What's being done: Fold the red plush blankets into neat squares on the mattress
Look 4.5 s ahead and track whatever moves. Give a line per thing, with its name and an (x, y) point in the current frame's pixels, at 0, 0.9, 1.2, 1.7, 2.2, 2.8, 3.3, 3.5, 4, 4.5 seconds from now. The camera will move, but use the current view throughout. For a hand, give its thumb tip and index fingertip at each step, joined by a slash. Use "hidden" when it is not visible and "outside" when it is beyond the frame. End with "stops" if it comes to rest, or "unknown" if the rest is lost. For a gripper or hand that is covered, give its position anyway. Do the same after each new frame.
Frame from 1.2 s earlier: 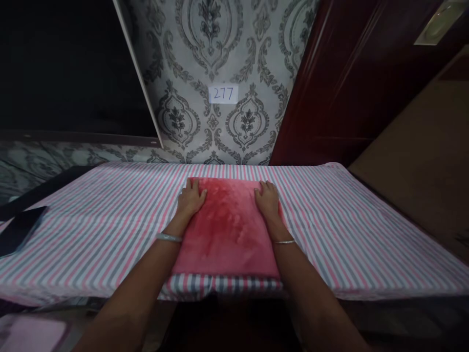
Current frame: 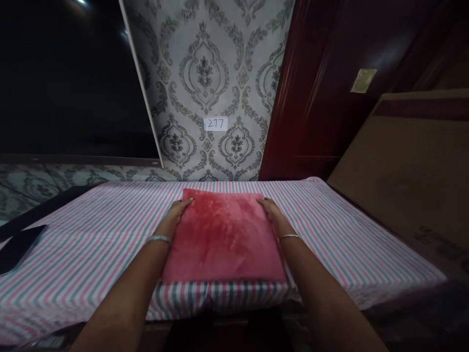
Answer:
folded red plush blanket: (224, 235) (219, 181) (219, 216) (221, 224) stops
left hand: (195, 199)/(194, 204) (181, 184)/(173, 177) (175, 232)/(173, 220) (177, 224)/(181, 212) (202, 243)/(197, 223) (199, 243)/(197, 224) (188, 259)/(191, 240) (186, 263)/(190, 243) (187, 226)/(195, 219) (220, 209)/(223, 199)
right hand: (257, 199)/(256, 199) (272, 184)/(272, 169) (270, 231)/(268, 218) (264, 219)/(260, 206) (239, 235)/(239, 219) (240, 235)/(239, 220) (241, 237)/(237, 225) (221, 221)/(216, 207) (211, 251)/(202, 236) (206, 251)/(199, 232)

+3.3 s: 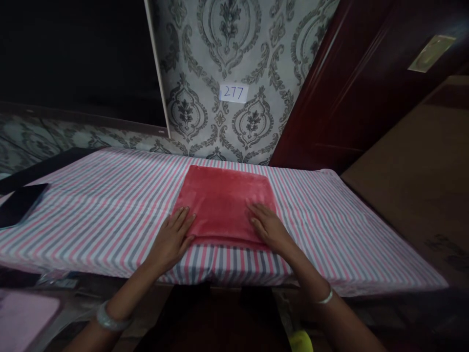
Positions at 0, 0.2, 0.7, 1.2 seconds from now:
left hand: (192, 234)/(195, 216) (190, 238)/(194, 219) (194, 203)/(202, 196) (227, 189)/(231, 180)
right hand: (248, 220)/(244, 208) (229, 202)/(224, 187) (216, 230)/(208, 215) (211, 229)/(204, 210)

